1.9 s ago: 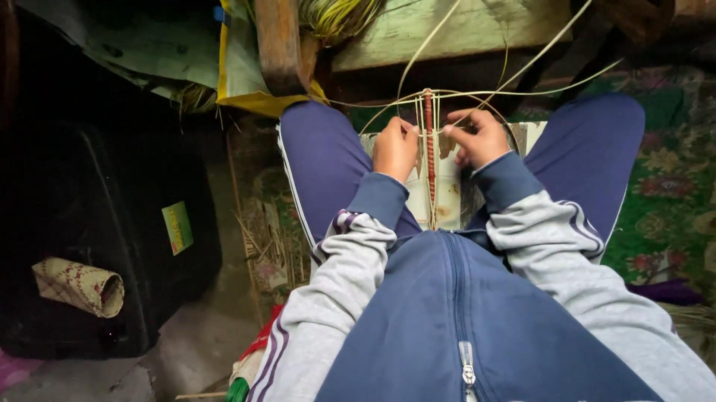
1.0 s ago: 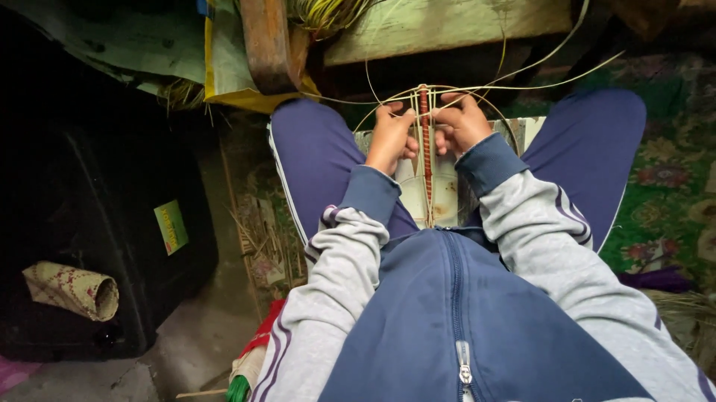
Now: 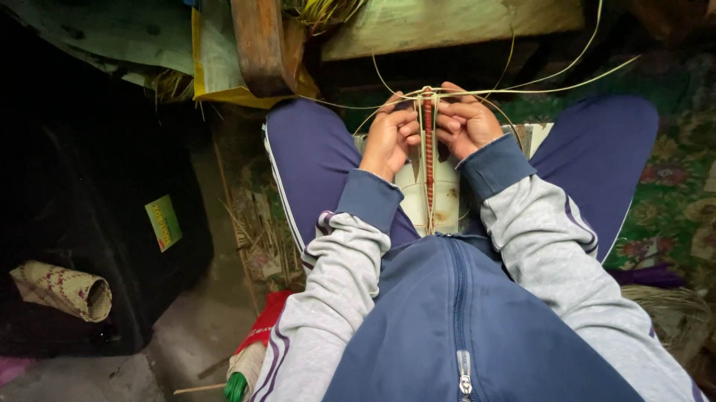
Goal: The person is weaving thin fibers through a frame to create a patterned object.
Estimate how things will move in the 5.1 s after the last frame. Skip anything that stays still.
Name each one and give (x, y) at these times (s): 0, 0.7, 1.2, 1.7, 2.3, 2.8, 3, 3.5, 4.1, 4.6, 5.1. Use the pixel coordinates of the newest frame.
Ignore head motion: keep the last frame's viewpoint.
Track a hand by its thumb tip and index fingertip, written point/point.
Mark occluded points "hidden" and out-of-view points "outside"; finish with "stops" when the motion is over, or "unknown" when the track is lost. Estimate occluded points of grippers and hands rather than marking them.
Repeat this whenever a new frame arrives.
bundle of yellow-green fibers: (327, 8) (327, 8) (327, 8) (327, 8) (327, 8) (327, 8) (327, 8) outside outside outside outside
thin pale fiber strand: (427, 98) (424, 94) (423, 91) (419, 96) (424, 83) stops
left hand: (414, 114)/(400, 95) (374, 89)/(402, 98) (401, 82)/(408, 94) (331, 83)/(336, 81) (215, 129)/(205, 140) (289, 145)/(273, 136) (287, 143)/(287, 155) (296, 134)/(279, 120) (285, 140)/(288, 154) (284, 135)/(277, 134) (290, 143)/(292, 155)
right hand: (441, 108)/(447, 85) (443, 105)/(448, 94) (453, 81)/(446, 90) (512, 64)/(517, 67) outside/(701, 89) (495, 30)/(506, 15) (385, 32)/(384, 29) (323, 24)/outside (405, 36)/outside (366, 21)/(379, 12) (365, 31)/(376, 32)

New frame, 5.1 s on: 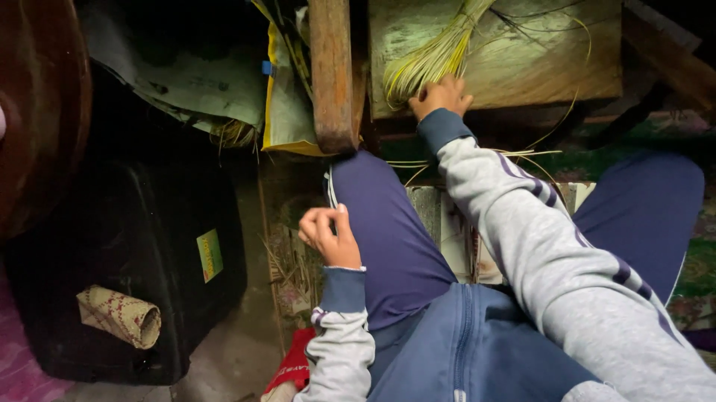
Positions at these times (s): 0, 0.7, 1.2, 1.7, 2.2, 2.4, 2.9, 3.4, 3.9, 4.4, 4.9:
bundle of yellow-green fibers: (443, 51) (460, 111) stops
thin pale fiber strand: hidden (322, 260) (451, 206) (612, 262) (715, 236) (714, 230) (705, 224) (712, 230) (707, 233) (460, 219) (444, 192)
left hand: (343, 209)/(344, 220) (288, 161)/(322, 151) (195, 207)/(185, 207) (406, 184)/(423, 185) (539, 246)/(545, 224) (545, 250)/(544, 221) (530, 240)/(531, 208) (524, 226)/(519, 218) (491, 225)/(497, 230) (159, 242)/(163, 234) (132, 253)/(138, 239)
right hand: (415, 99)/(426, 100) (335, 302)/(337, 292) (667, 179)/(650, 182) unknown

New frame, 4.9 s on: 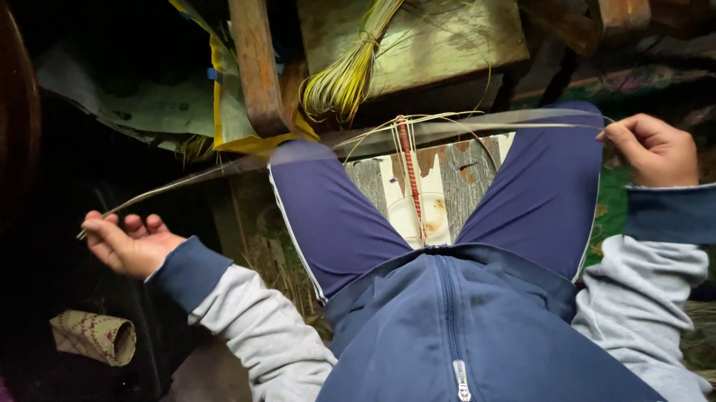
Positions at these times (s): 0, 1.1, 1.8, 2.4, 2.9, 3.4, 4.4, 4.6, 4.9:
thin pale fiber strand: (358, 136) (498, 120) (508, 123) (472, 129) (472, 130) (463, 130) (419, 134) (393, 135) (396, 134)
left hand: (82, 226)/(89, 217) (333, 135)/(335, 138) (397, 145)/(395, 139) (394, 143)/(396, 141) (395, 145)/(397, 140) (399, 150)/(395, 139) (302, 136)/(303, 134) (193, 167)/(188, 158) (326, 141)/(328, 134)
right hand: (612, 129)/(607, 136) (689, 97)/(671, 131) (444, 138)/(449, 136) (429, 141)/(433, 139) (425, 144)/(430, 142) (416, 144)/(422, 142) (455, 123)/(462, 121) (474, 120)/(480, 120) (455, 113)/(470, 77)

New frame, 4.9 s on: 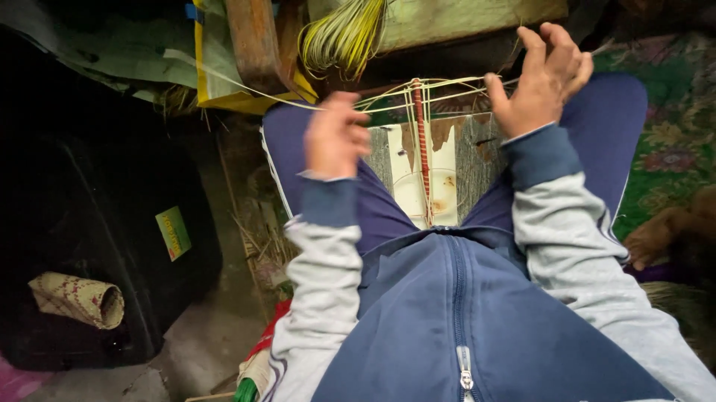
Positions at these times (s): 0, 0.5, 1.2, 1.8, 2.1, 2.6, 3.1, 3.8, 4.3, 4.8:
thin pale fiber strand: (418, 102) (425, 101) (435, 93) (433, 98) (434, 98) (429, 98) (431, 96) (426, 87) (423, 82) (422, 77)
left hand: (338, 106)/(341, 97) (401, 101)/(408, 107) (388, 105)/(390, 107) (388, 100)/(398, 110) (378, 106)/(393, 108) (394, 106)/(403, 110) (385, 105)/(395, 107) (396, 96)/(412, 106) (408, 96)/(404, 111) (366, 77)/(371, 81)
right hand: (488, 79)/(513, 37) (443, 96)/(442, 100) (441, 100)/(441, 102) (440, 99)/(441, 101) (441, 100)/(442, 101) (439, 101)/(441, 103) (442, 99)/(442, 101) (448, 93)/(440, 100) (449, 90)/(438, 97) (450, 96)/(435, 99)

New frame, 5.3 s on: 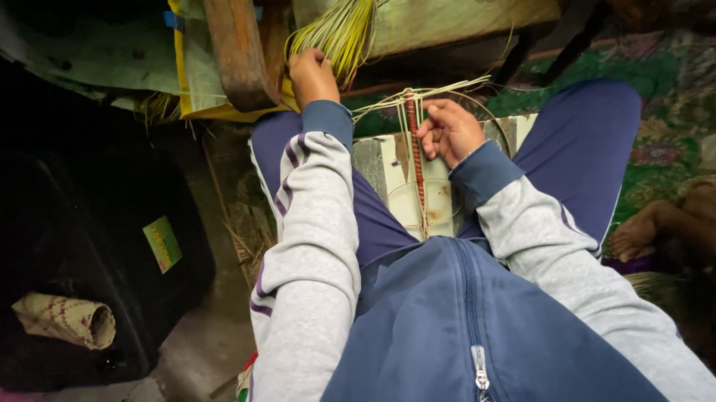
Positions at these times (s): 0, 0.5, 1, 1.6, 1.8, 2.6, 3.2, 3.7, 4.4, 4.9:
bundle of yellow-green fibers: (341, 29) (340, 27) (354, 28) (355, 32) (360, 32) (348, 19) (339, 23) (347, 20) (353, 40) (353, 40)
thin pale fiber strand: hidden hidden hidden (342, 80) (340, 84) (362, 94) (498, 79) (533, 82) (495, 110) (470, 133)
left hand: (325, 62)/(323, 61) (316, 50)/(321, 53) (336, 58)/(357, 70) (303, 75)/(314, 72) (301, 79)/(316, 77) (313, 39)/(335, 43) (294, 30)/(304, 31) (305, 28)/(311, 30) (467, 124)/(480, 103) (469, 147)/(452, 146)
right hand: (435, 108)/(424, 105) (434, 111)/(430, 107) (352, 80)/(355, 74) (372, 82)/(366, 68) (353, 83)/(345, 84) (368, 143)/(367, 137) (672, 141)/(659, 135) unknown

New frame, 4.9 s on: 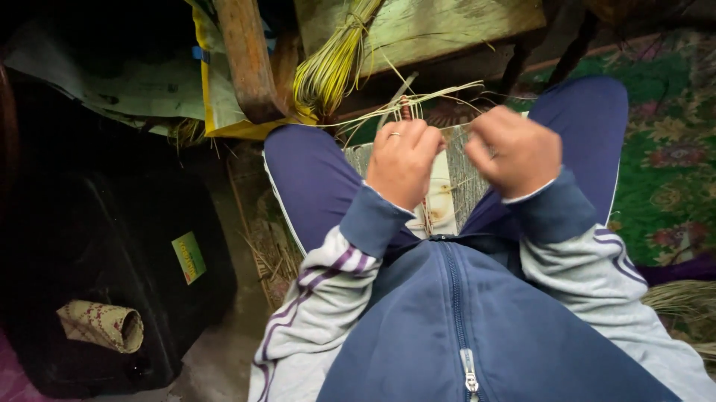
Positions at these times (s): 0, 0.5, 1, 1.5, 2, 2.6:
thin pale fiber strand: (454, 130) (475, 102) (419, 129) (422, 125) (421, 117) (434, 111)
left hand: (452, 140)/(437, 142) (245, 120)/(245, 123) (416, 135)/(410, 133) (398, 136)/(397, 136) (349, 140)/(346, 140) (319, 142)/(313, 126)
right hand: (470, 133)/(478, 138) (703, 96)/(698, 109) (422, 133)/(419, 126) (445, 115)/(447, 118) (499, 97)/(499, 97) (513, 108)/(510, 104)

